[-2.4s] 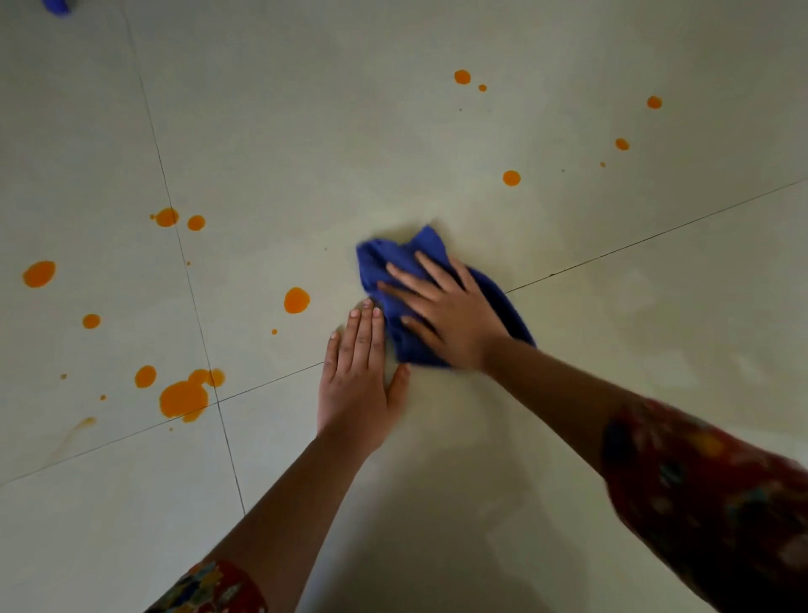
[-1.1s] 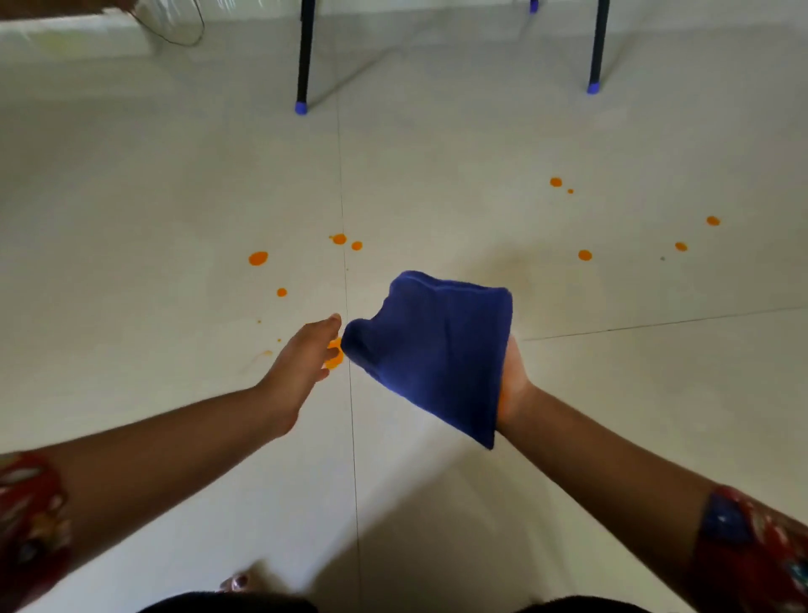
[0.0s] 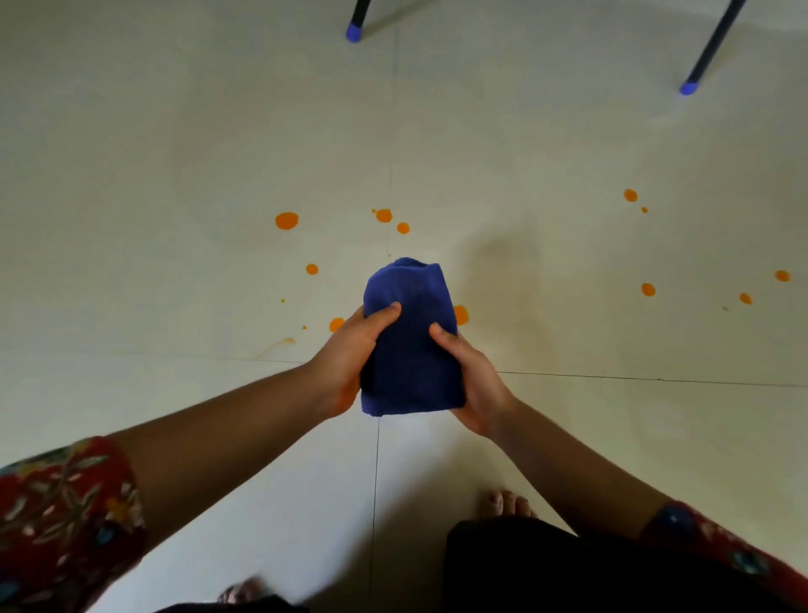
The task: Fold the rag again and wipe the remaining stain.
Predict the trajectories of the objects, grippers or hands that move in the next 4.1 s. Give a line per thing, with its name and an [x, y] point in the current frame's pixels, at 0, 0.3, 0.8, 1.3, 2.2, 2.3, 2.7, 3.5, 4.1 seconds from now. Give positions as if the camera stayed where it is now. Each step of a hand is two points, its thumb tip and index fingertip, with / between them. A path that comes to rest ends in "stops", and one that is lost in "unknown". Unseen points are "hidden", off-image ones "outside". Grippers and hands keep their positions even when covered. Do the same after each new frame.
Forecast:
blue cleaning rag: [410, 339] [468, 312] [379, 358] [361, 389] [279, 329] [295, 281] [262, 315] [343, 371] [349, 254]
left hand: [397, 305]/[406, 302] [339, 360]/[335, 345] [254, 385]/[217, 343] [252, 388]/[216, 349] [201, 390]/[176, 360] [204, 389]/[181, 357] [205, 392]/[180, 361] [209, 391]/[187, 357] [249, 297]/[229, 265]
right hand: [427, 324]/[404, 322] [476, 304]/[465, 297] [358, 380]/[342, 343] [363, 411]/[327, 398] [272, 347]/[238, 333] [279, 294]/[259, 267] [251, 338]/[220, 310] [353, 393]/[315, 392] [332, 267]/[318, 238]

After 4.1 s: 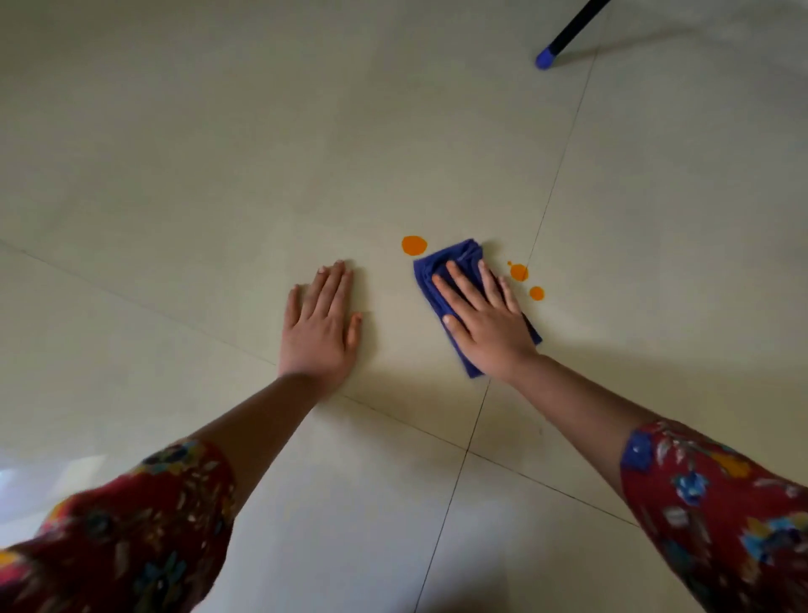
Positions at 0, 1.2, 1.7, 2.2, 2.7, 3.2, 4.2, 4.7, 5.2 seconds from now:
blue cleaning rag: [472, 303] [467, 277] [458, 282] [527, 259] [509, 265] [485, 290] [571, 358] [596, 377] [586, 324]
left hand: [352, 315]/[344, 272] [363, 315]/[337, 269] [337, 306]/[335, 271] [446, 353]/[429, 287] [446, 351]/[432, 285] [444, 352]/[421, 284] stops
right hand: [449, 312]/[444, 273] [450, 289]/[435, 255] [437, 290]/[428, 258] [508, 266]/[512, 233] [487, 275]/[491, 248] [468, 298]/[460, 260] [552, 363]/[552, 321] [577, 380]/[570, 339] [568, 326]/[559, 291]

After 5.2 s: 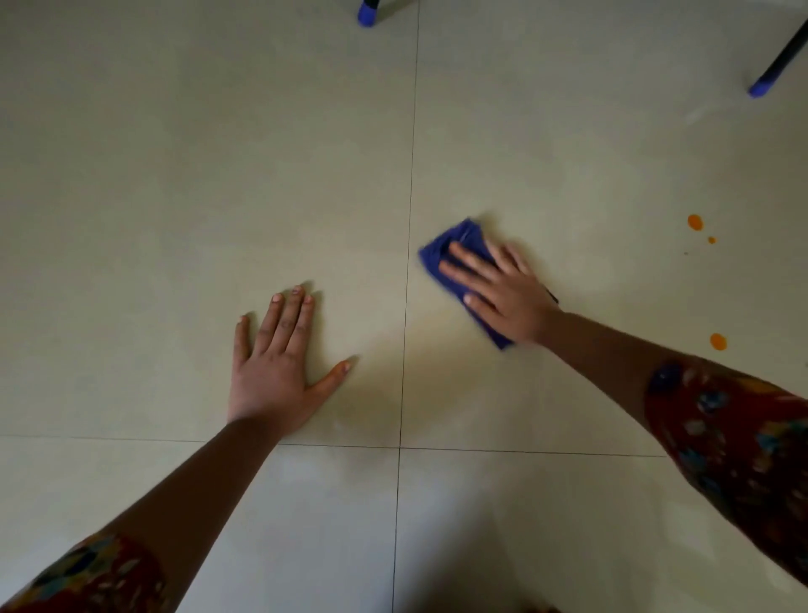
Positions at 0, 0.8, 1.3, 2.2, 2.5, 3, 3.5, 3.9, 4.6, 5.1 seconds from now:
blue cleaning rag: [480, 281] [425, 235] [432, 361] [397, 421] [496, 295] [551, 317] [433, 386] [625, 402] [781, 383] outside
left hand: [347, 358]/[304, 292] [348, 359]/[302, 292] [348, 359]/[305, 294] [311, 345]/[305, 297] [314, 349]/[304, 301] [318, 349]/[305, 301] [300, 352]/[303, 312] [360, 325]/[368, 305] [652, 337]/[624, 339] [692, 307]/[696, 300]
right hand: [463, 289]/[446, 256] [409, 243]/[398, 210] [417, 379]/[393, 341] [398, 449]/[358, 427] [475, 302]/[466, 263] [525, 318]/[523, 280] [435, 402]/[402, 383] [630, 352]/[606, 345] outside/[787, 343] outside

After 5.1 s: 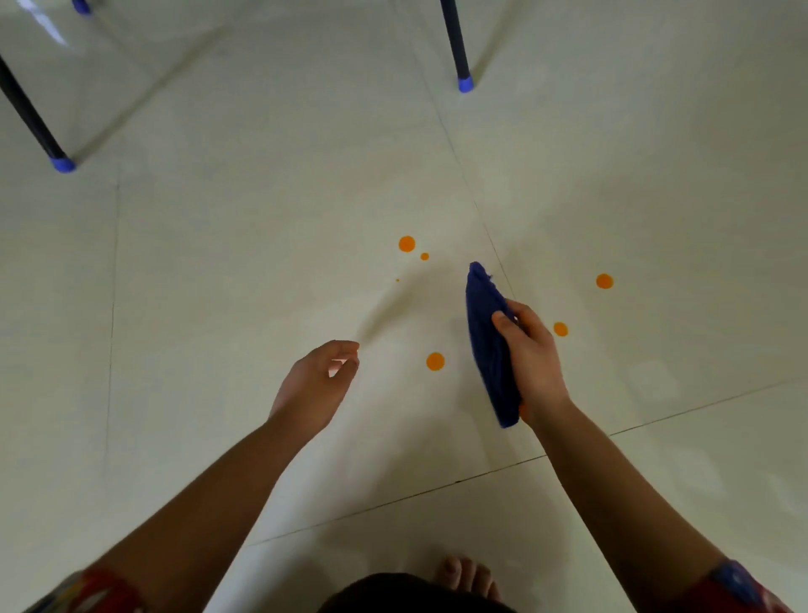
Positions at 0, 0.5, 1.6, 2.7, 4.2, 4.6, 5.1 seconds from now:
blue cleaning rag: [492, 344] [450, 403] [420, 422] [541, 393] [590, 462] [574, 465] [580, 434]
left hand: [350, 355]/[360, 345] [367, 361]/[360, 321] [347, 377]/[348, 350] [441, 388]/[438, 338] [426, 389]/[421, 346] stops
right hand: [498, 315]/[490, 304] [423, 399]/[423, 360] [398, 429]/[385, 391] [516, 390]/[519, 348] [562, 455]/[575, 410] [547, 431]/[557, 392] [548, 409]/[560, 365]

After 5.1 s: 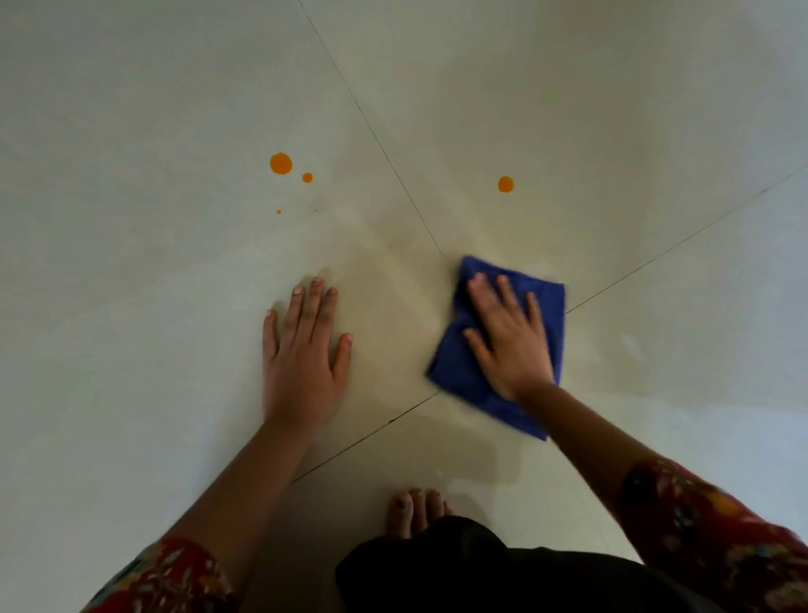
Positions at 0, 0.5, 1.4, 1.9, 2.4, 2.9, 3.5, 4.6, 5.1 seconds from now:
blue cleaning rag: [501, 344] [508, 359] [457, 247] [435, 282] [405, 270] [301, 215] [309, 266] [225, 266] [123, 288]
left hand: [342, 335]/[326, 290] [338, 334]/[325, 290] [338, 335]/[326, 291] [341, 336]/[327, 291] [330, 332]/[312, 285] [240, 320]/[198, 277] [244, 320]/[203, 278] [89, 334]/[30, 298] [62, 364]/[5, 335]
right hand: [469, 327]/[475, 280] [478, 336]/[486, 294] [423, 237]/[421, 198] [405, 288]/[384, 253] [373, 275]/[353, 242] [258, 217]/[239, 181] [285, 297]/[250, 264] [203, 298]/[157, 277] [112, 330]/[54, 314]

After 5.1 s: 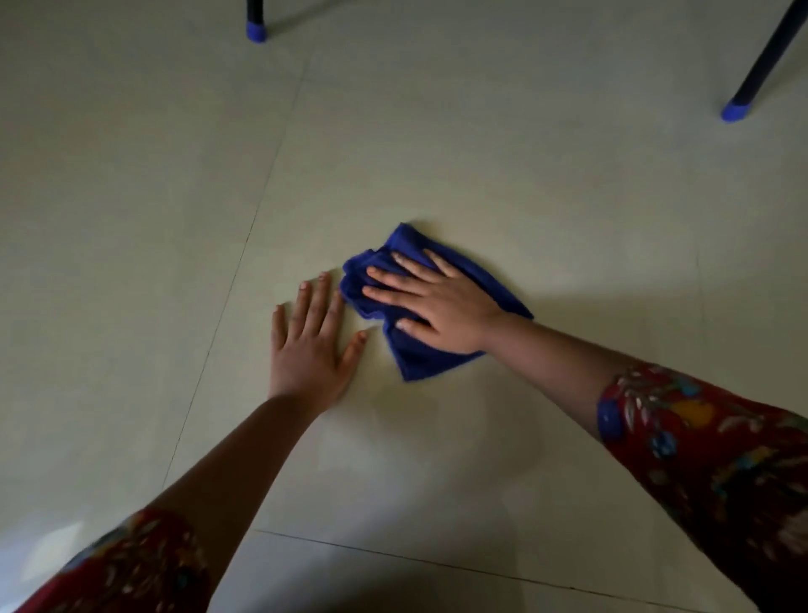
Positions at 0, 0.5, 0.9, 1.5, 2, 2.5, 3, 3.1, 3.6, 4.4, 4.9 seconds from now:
blue cleaning rag: [427, 301] [471, 280] [731, 322] outside [749, 578] [728, 515] [643, 437] [716, 398] [628, 467] [393, 386] [245, 342]
left hand: [362, 332]/[339, 285] [432, 350]/[405, 290] [544, 415]/[536, 340] [607, 475]/[603, 389] [570, 540]/[581, 460] [517, 466]/[522, 400] [496, 454]/[498, 387] [499, 451]/[499, 382] [405, 493]/[431, 422] [284, 413]/[275, 354] [109, 412]/[86, 363]
right hand: [400, 326]/[373, 290] [436, 286]/[428, 249] [699, 299]/[734, 274] outside [703, 550]/[722, 499] [681, 491]/[698, 443] [598, 437]/[598, 385] [677, 376]/[699, 341] [583, 477]/[567, 421] [349, 392]/[349, 343] [198, 355]/[199, 314]

